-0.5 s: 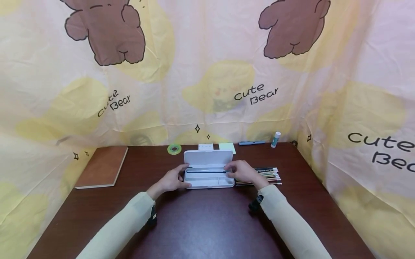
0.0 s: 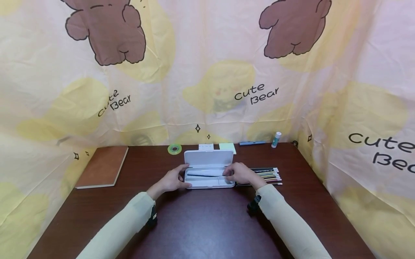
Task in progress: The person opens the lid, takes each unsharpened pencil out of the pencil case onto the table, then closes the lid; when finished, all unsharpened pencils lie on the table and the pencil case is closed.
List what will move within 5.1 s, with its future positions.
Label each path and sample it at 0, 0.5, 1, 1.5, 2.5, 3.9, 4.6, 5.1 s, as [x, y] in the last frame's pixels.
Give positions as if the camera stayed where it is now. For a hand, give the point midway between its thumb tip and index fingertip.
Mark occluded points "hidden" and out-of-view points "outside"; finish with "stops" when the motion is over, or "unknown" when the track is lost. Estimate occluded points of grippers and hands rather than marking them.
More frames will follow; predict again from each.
dark unsharpened pencil: [209, 176] [209, 176] [209, 177] [213, 175] [244, 175] [259, 186] stops
right hand: [228, 179] [228, 180] [228, 178] [232, 175] [264, 175] [279, 185] [262, 170] [249, 163]

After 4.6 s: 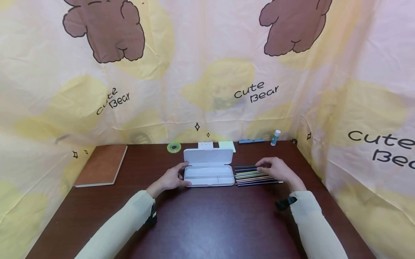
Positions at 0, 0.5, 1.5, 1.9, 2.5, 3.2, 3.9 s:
right hand: [261, 168] [249, 162] [236, 156] [236, 156] [235, 164] [233, 172] [232, 174]

